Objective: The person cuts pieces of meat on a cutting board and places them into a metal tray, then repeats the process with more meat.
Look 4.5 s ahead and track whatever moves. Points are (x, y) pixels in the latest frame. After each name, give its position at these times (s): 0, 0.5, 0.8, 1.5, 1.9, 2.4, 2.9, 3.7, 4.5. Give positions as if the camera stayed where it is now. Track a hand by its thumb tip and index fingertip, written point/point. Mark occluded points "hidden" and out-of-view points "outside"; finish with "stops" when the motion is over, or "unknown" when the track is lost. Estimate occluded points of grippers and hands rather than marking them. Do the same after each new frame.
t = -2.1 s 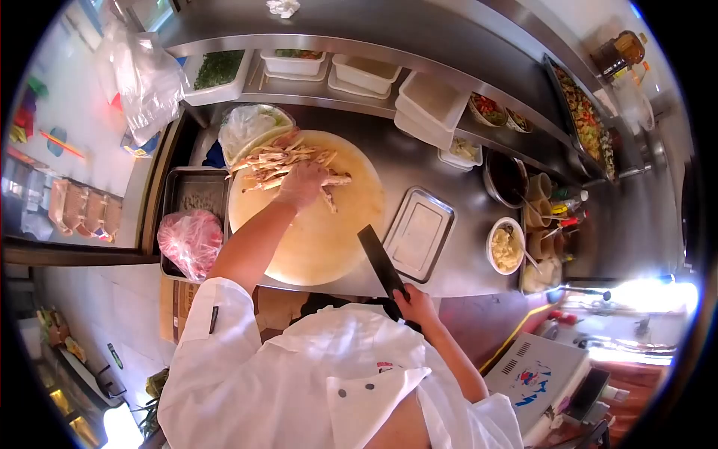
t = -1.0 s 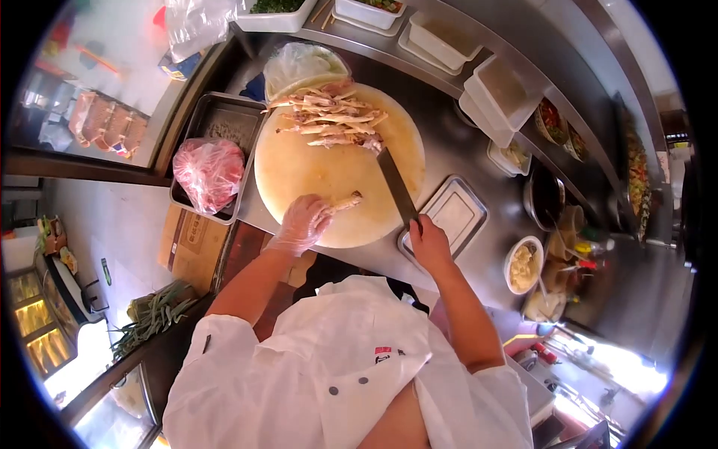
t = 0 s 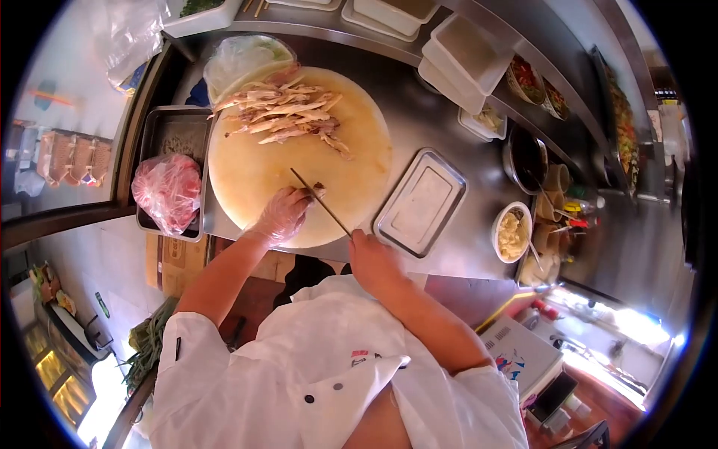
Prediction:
dark steel cleaver: (320, 201) (294, 167) (304, 173) (308, 203) (291, 174) (296, 204) (296, 207) (283, 202) (277, 203)
pale meat strip with a dark knobby end: (307, 195) (308, 192) (306, 196) (306, 198) (306, 199) (299, 204) (301, 201) (293, 209) (295, 204)
left hand: (301, 213)/(313, 201) (302, 209)/(312, 200) (299, 218)/(303, 206) (297, 210)/(303, 203) (298, 210)/(302, 204) (287, 218)/(292, 210) (286, 218)/(293, 208) (277, 231)/(277, 223) (284, 222)/(284, 215)
right hand: (350, 246)/(360, 245) (321, 208)/(328, 208) (333, 218)/(340, 217) (344, 254)/(345, 247) (321, 217)/(326, 214) (326, 251)/(335, 250) (331, 254)/(334, 250) (317, 245)/(326, 243) (319, 249)/(320, 241)

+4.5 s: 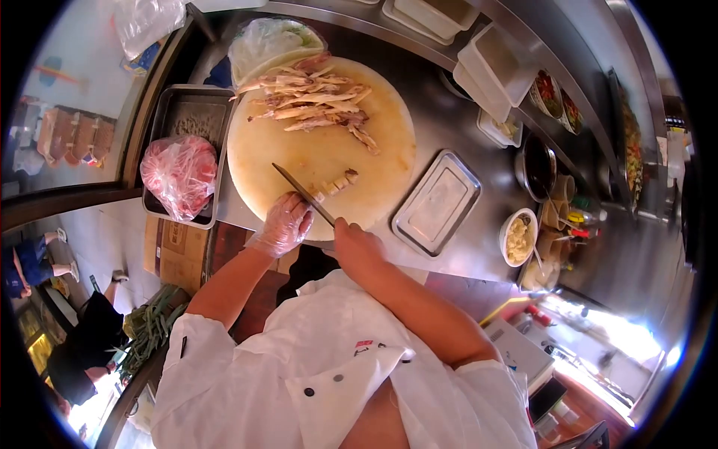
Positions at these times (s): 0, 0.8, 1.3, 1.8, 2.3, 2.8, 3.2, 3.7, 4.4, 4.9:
dark steel cleaver: (303, 193) (300, 209) (306, 209) (284, 183) (369, 183) (378, 202) (367, 205) (335, 203) (327, 204) (319, 197)
left hand: (307, 214)/(310, 206) (300, 226)/(301, 214) (300, 219)/(304, 211) (305, 218)/(306, 210) (315, 201)/(311, 185) (302, 195)/(307, 185) (307, 199)/(312, 186) (297, 199)/(299, 187) (303, 195)/(305, 187) (305, 195)/(306, 186)
right hand: (344, 243)/(345, 235) (339, 249)/(346, 245) (344, 249)/(351, 246) (322, 219)/(328, 215) (389, 230)/(393, 230) (396, 250)/(399, 248) (391, 252)/(395, 248) (368, 250)/(372, 245) (359, 247)/(365, 244) (357, 243)/(360, 239)

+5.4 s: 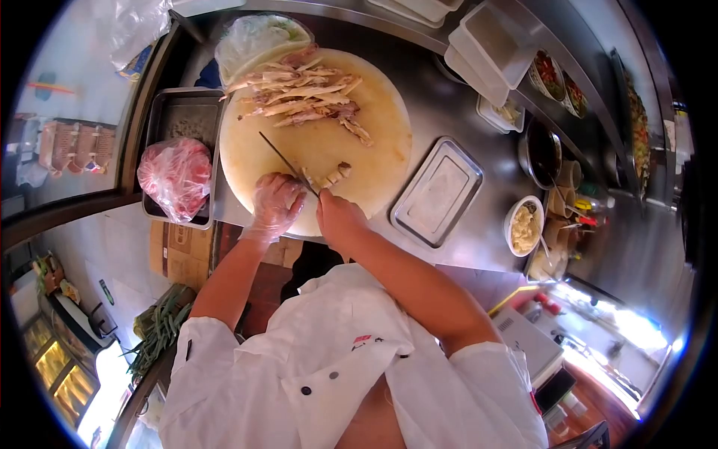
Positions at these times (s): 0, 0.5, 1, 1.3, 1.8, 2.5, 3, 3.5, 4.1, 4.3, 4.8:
dark steel cleaver: (287, 163) (372, 163) (397, 196) (384, 194) (370, 202) (364, 209) (361, 211) (360, 212) (390, 209) stops
pale meat strip with a dark knobby end: (320, 182) (319, 180) (315, 172) (296, 168) (285, 170) (286, 169) (281, 166) (280, 167) (286, 167) stops
left hand: (299, 193)/(298, 186) (308, 200)/(292, 168) (316, 184)/(319, 169) (321, 197)/(324, 186) (306, 224)/(307, 211) (305, 209)/(309, 199) (299, 210)/(292, 197) (308, 205)/(303, 190) (335, 186)/(338, 168) (326, 188)/(330, 169) (316, 187)/(312, 171)
right hand: (322, 205)/(327, 204) (386, 213)/(390, 215) (407, 241)/(408, 242) (401, 240)/(404, 240) (391, 248)/(396, 247) (386, 255)/(391, 252) (385, 257)/(390, 252) (384, 256)/(389, 253) (406, 253)/(410, 253) stops

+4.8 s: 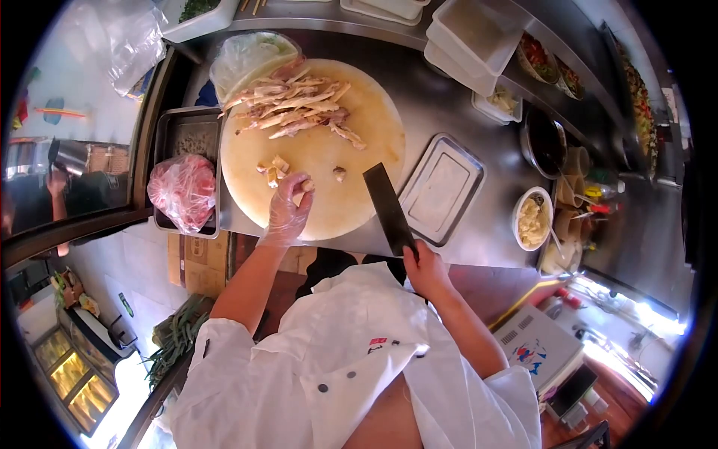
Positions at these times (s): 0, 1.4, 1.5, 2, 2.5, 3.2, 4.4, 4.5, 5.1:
dark steel cleaver: (387, 208) (395, 206) (397, 204) (462, 235) (507, 234) (499, 227) (486, 208) (493, 211) (430, 213)
pale meat strip with a dark knobby end: (283, 174) (290, 171) (294, 172) (316, 155) (387, 175) (429, 182) stops
left hand: (311, 193)/(305, 177) (301, 176)/(282, 147) (310, 175)/(289, 145) (340, 160)/(327, 129) (413, 184)/(407, 169) (424, 207)/(428, 191) (389, 246)/(380, 235) (379, 234)/(372, 221) (329, 167)/(337, 145)
right hand: (406, 249)/(411, 250) (409, 241)/(410, 248) (411, 238)/(411, 245) (456, 268)/(453, 274) (502, 264)/(500, 271) (500, 256)/(496, 260) (489, 236)/(488, 239) (495, 240)/(493, 244) (438, 255)/(440, 259)

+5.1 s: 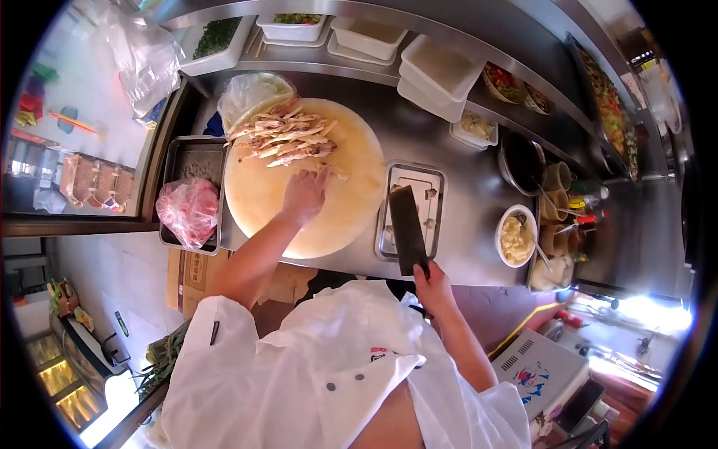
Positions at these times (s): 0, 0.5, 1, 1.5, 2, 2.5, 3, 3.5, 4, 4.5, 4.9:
dark steel cleaver: (407, 230) (377, 208) (366, 201) (313, 213) (290, 193) (299, 213) (298, 214) (285, 199) (294, 222) (291, 218) (279, 211)
short pale meat strip: (331, 169) (326, 180) (299, 209) (301, 208) (302, 204) (299, 208) stops
left hand: (318, 192)/(325, 173) (322, 188)/(327, 179) (298, 219)/(291, 206) (299, 220)/(302, 211) (301, 215)/(303, 206) (291, 225)/(292, 215) (293, 224)/(294, 213) (286, 229)/(291, 221) stops
right hand: (416, 267)/(420, 272) (390, 246)/(396, 246) (385, 234)/(392, 231) (344, 240)/(356, 241) (320, 219)/(330, 220) (332, 243)/(344, 243) (328, 243)/(339, 243) (316, 226)/(326, 227) (327, 248)/(338, 249) (322, 243)/(333, 242) (314, 237)/(322, 235)

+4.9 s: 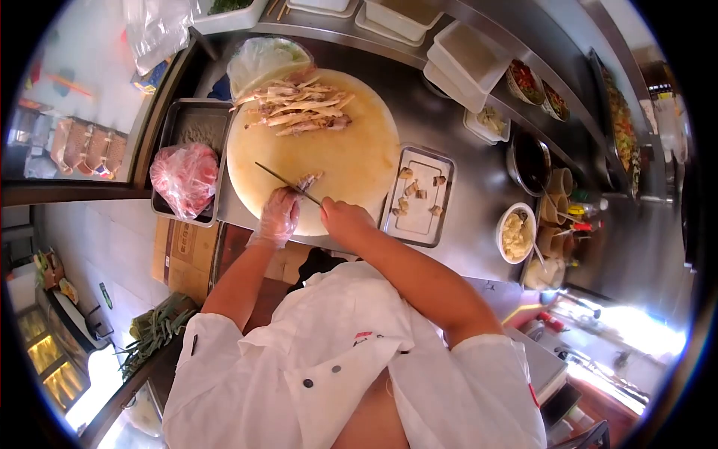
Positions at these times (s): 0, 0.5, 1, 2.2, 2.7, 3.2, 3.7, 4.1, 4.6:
dark steel cleaver: (287, 183) (379, 209) (462, 221) (426, 208) (422, 212) (377, 190) (347, 170) (337, 163) (327, 147)
short pale meat strip: (307, 182) (303, 187) (335, 166) hidden hidden (412, 193) stops
long pale meat strip: hidden hidden (292, 121) (300, 116) (302, 126) (294, 173) (316, 170) (324, 166) (326, 167)
left hand: (293, 203)/(298, 195) (298, 207)/(289, 181) (332, 184)/(345, 160) (306, 131)/(306, 116) (300, 129)/(294, 127) (283, 186)/(278, 175) (313, 180)/(318, 173) (319, 174)/(331, 163) (318, 175)/(331, 165)
right hand: (323, 214)/(331, 212) (405, 247)/(408, 250) (463, 258)/(459, 269) (438, 248)/(438, 251) (434, 252)/(435, 257) (401, 228)/(407, 235) (374, 206)/(382, 210) (366, 199)/(374, 200) (353, 179)/(360, 180)

